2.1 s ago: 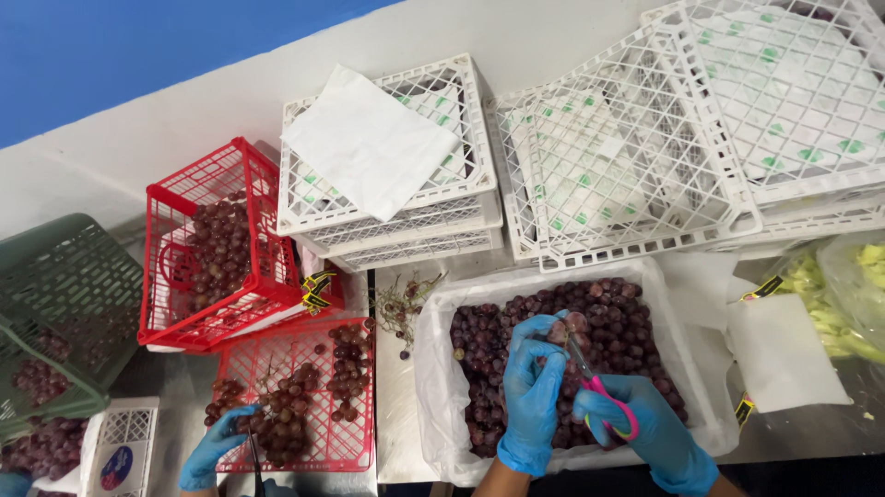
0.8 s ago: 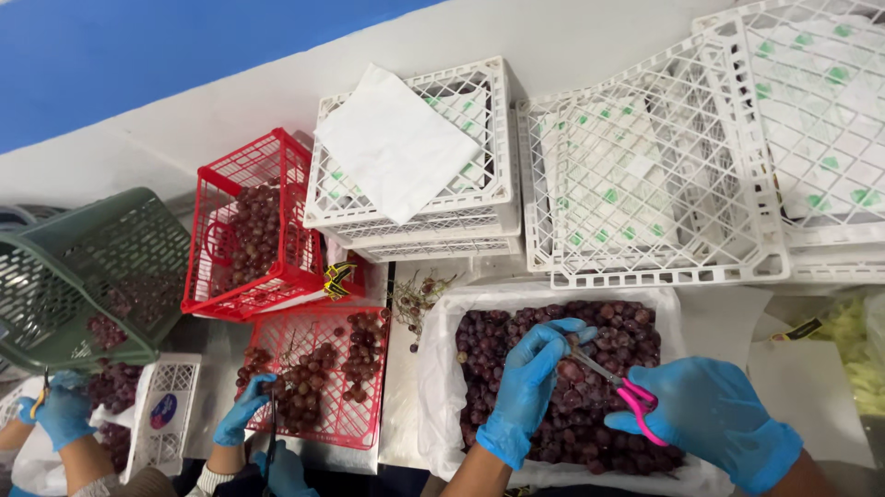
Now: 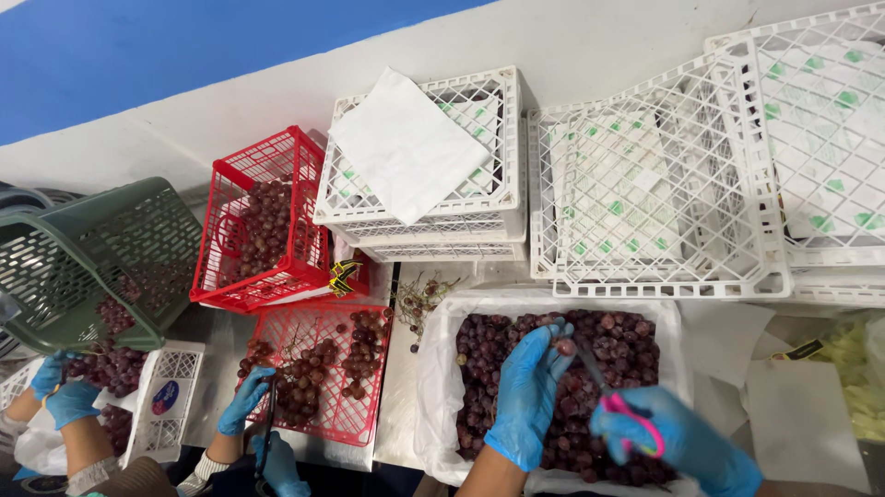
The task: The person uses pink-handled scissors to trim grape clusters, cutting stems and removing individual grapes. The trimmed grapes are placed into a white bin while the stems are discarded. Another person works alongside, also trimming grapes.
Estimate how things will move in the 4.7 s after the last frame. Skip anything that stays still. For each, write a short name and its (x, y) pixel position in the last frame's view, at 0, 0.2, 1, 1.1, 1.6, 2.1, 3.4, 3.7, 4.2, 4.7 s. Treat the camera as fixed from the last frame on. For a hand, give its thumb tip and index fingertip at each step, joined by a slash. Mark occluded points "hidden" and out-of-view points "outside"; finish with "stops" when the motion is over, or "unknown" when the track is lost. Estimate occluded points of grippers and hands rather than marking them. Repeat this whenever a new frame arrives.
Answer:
pink-handled scissors: (611, 400) (581, 401) (585, 400) (584, 398) (585, 393) (621, 408) (685, 437) (670, 435) (647, 429) (648, 434)
small grape sprig: (561, 342) (562, 346) (560, 349) (561, 348) (564, 351) (567, 365) hidden hidden hidden hidden
left hand: (543, 335)/(555, 327) (538, 333)/(557, 322) (537, 338)/(545, 333) (542, 338)/(549, 335) (545, 341)/(552, 344) (560, 347)/(561, 358) (468, 314)/(473, 314) (426, 301)/(407, 291) (539, 381)/(531, 369) (540, 381)/(534, 375)
right hand: (600, 416)/(597, 434) (576, 410)/(565, 432) (566, 417)/(578, 436) (568, 417)/(580, 433) (567, 415)/(591, 428) (613, 443)/(644, 421) (665, 462)/(692, 457) (649, 454)/(682, 450) (618, 439)/(653, 433) (620, 442)/(653, 446)

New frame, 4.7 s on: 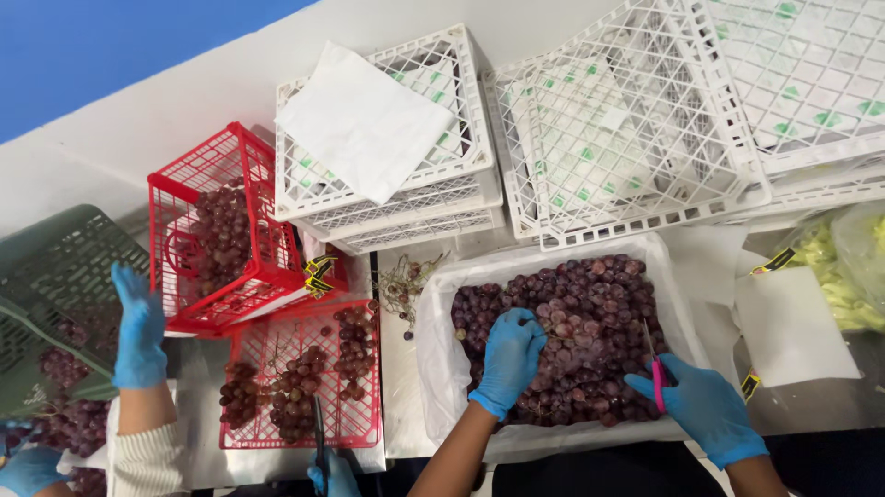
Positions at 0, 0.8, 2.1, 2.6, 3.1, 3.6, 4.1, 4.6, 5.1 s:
pink-handled scissors: (655, 367) (588, 376) (568, 360) (630, 354) (639, 372) (647, 353) (622, 354) (561, 332) (553, 326)
large red grape cluster: (567, 338) (567, 332) (561, 329) (567, 340) (567, 340) (576, 323) (512, 300) (508, 311) (514, 301)
left hand: (544, 338)/(538, 333) (536, 344)/(540, 334) (539, 354)/(535, 352) (515, 341)/(512, 330) (550, 335)/(547, 331) (549, 329)/(547, 325) (501, 300)/(504, 295) (497, 299)/(500, 294) (514, 295)/(516, 290)
right hand: (631, 381)/(661, 378) (564, 393)/(587, 403) (542, 380)/(576, 379) (605, 369)/(622, 375) (615, 384)/(626, 393) (629, 378)/(642, 369) (617, 382)/(637, 379) (552, 356)/(575, 338) (541, 342)/(559, 320)

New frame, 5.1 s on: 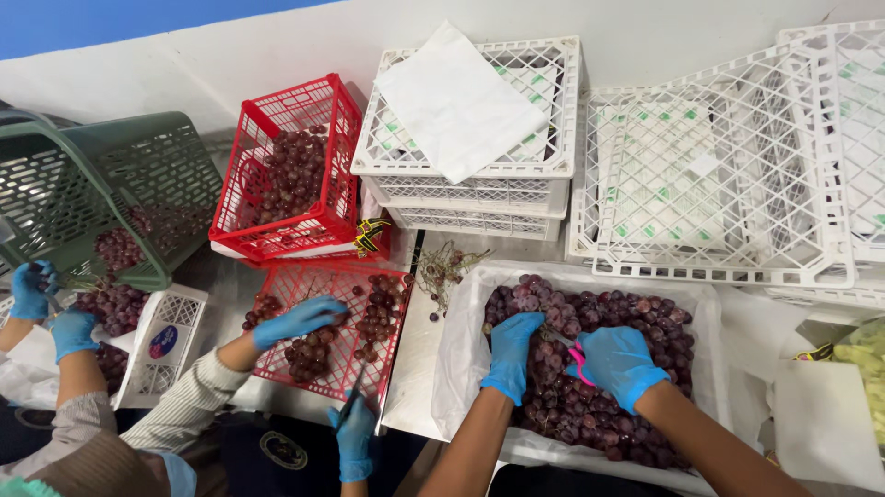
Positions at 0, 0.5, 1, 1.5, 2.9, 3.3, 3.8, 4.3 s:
pink-handled scissors: (574, 352) (582, 351) (607, 382) (644, 416) (633, 426) (632, 433) (626, 422) (629, 426)
large red grape cluster: (541, 318) (559, 313) (571, 319) (617, 344) (604, 382) (606, 389) (610, 391) (589, 385)
left hand: (542, 312)/(545, 307) (556, 310)/(561, 306) (556, 304)/(558, 305) (596, 356)/(594, 357) (594, 380)/(588, 381) (593, 384)/(587, 385) (598, 384)/(593, 383) (563, 356)/(561, 356)
right hand: (558, 364)/(581, 349) (566, 359)/(593, 349) (595, 410)/(625, 400) (633, 443)/(632, 448) (608, 454)/(641, 436) (613, 459)/(656, 464) (603, 442)/(640, 452) (612, 431)/(618, 454)

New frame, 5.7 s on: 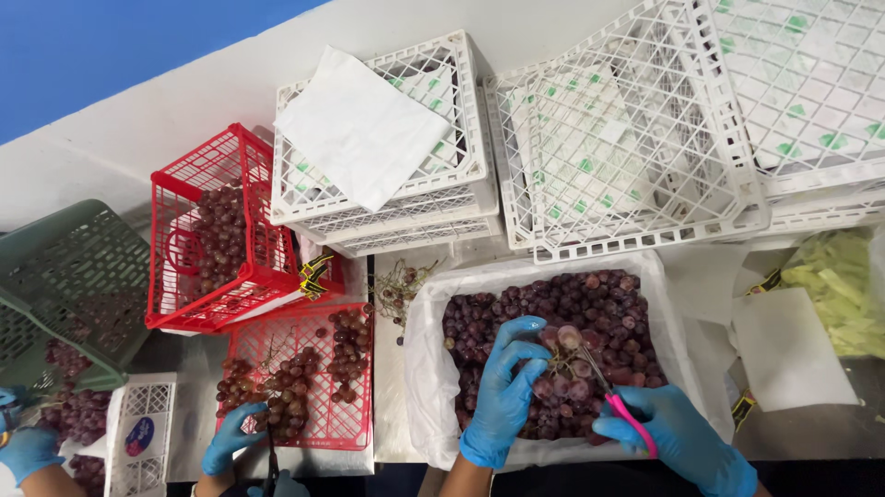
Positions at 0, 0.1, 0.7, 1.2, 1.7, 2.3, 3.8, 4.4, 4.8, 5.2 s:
pink-handled scissors: (613, 400) (609, 408) (595, 410) (603, 402) (608, 406) (599, 421) (569, 401) (580, 393) (587, 390) (589, 386)
large red grape cluster: (563, 366) (560, 367) (551, 371) (557, 381) (552, 373) (549, 395) (544, 355) (556, 350) (561, 340) (565, 339)
left hand: (548, 362)/(547, 361) (544, 362)/(543, 360) (533, 364)/(534, 365) (549, 374)/(548, 372) (533, 362)/(534, 363) (537, 395)/(536, 390) (523, 332)/(524, 342) (535, 333)/(531, 349) (539, 327)/(539, 340) (545, 332)/(544, 341)
right hand: (593, 426)/(614, 433) (591, 433)/(608, 435) (585, 440)/(603, 435) (592, 433)/(625, 423) (594, 429)/(612, 439) (596, 468)/(609, 455) (555, 419)/(564, 436) (566, 421)/(593, 425) (573, 415)/(594, 428) (575, 408)/(595, 418)

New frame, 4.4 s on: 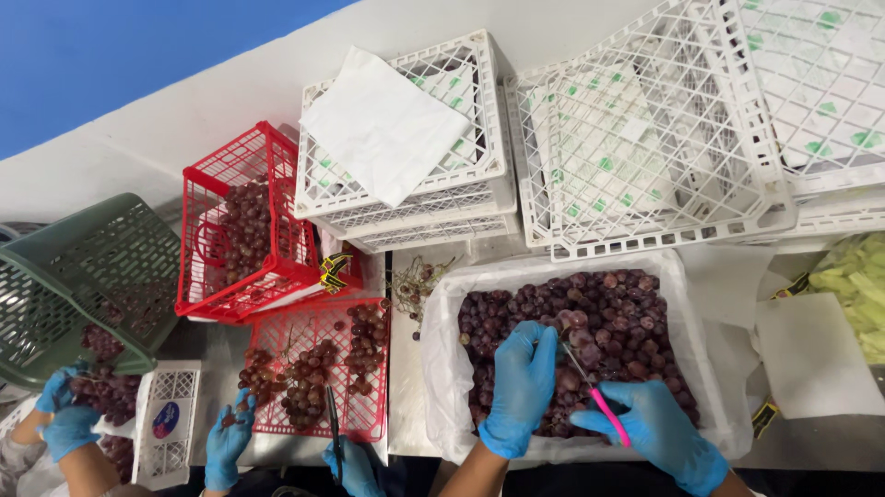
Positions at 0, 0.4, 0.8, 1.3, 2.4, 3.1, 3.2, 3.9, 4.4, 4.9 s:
pink-handled scissors: (595, 393) (602, 390) (604, 387) (610, 383) (617, 383) (595, 370) (592, 372) (594, 372) (597, 368) (614, 379)
large red grape cluster: (571, 348) (577, 338) (580, 337) (590, 340) (580, 330) (578, 328) (576, 329) (570, 339) (569, 331) (577, 334)
left hand: (550, 331)/(546, 347) (555, 325)/(554, 338) (560, 329)/(559, 338) (569, 331)/(568, 341) (560, 321)/(562, 327) (557, 328)/(566, 325) (556, 327)/(565, 328) (552, 338)/(558, 339) (550, 332)/(555, 331) (550, 329)/(565, 322)
right hand: (580, 420)/(608, 426) (587, 414)/(608, 428) (589, 408)/(609, 419) (594, 404)/(614, 414) (597, 401)/(617, 413) (579, 382)/(576, 391) (577, 385)/(578, 398) (580, 391)/(593, 406) (579, 390)/(603, 400) (604, 406)/(623, 415)

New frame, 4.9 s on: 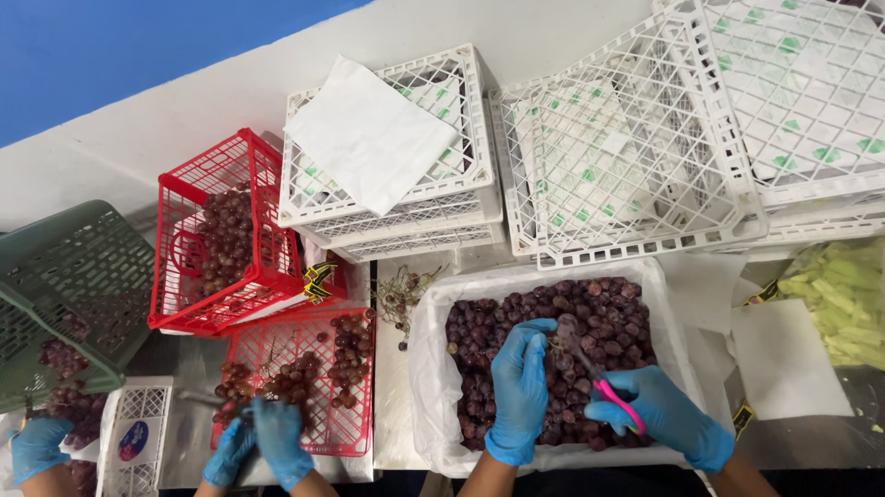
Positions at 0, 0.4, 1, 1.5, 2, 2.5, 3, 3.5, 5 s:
pink-handled scissors: (600, 385) (597, 387) (605, 408) (593, 402) (597, 384) (604, 401) (600, 397) (588, 409) (606, 397)
large red grape cluster: (564, 341) (571, 348) (566, 351) (566, 349) (575, 352) (556, 366) (557, 367) (558, 346) (562, 346)
left hand: (538, 336)/(552, 329) (551, 340)/(560, 341) (535, 344)/(545, 354) (539, 353)/(546, 362) (564, 360)/(564, 367) (519, 340)/(534, 350) (532, 349)/(546, 360) (536, 333)/(544, 340) (522, 325)/(539, 336)
right hand: (591, 412)/(609, 421) (586, 409)/(601, 422) (595, 432)/(601, 444) (578, 426)/(589, 432) (579, 407)/(605, 415) (613, 410)/(602, 446) (603, 402)/(602, 438) (579, 423)/(577, 440) (605, 407)/(601, 431)

